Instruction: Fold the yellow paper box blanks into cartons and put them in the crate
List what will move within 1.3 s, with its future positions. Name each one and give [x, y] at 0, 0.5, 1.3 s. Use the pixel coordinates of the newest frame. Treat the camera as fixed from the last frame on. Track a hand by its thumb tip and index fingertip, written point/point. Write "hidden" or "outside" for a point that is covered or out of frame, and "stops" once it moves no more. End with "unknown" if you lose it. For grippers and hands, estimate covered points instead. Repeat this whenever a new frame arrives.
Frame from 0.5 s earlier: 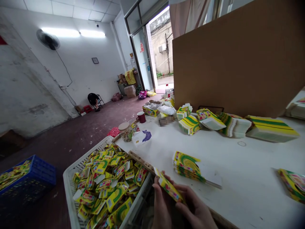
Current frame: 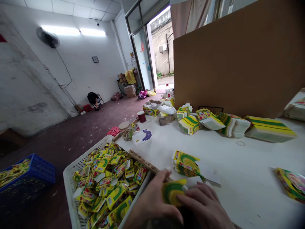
yellow paper carton: [174, 191] [192, 202] [188, 204]
left hand: [182, 217]/[172, 175] [198, 217]/[185, 185] [197, 225]/[192, 188]
right hand: [188, 205]/[179, 194] [192, 191]/[185, 176] [188, 208]/[183, 181]

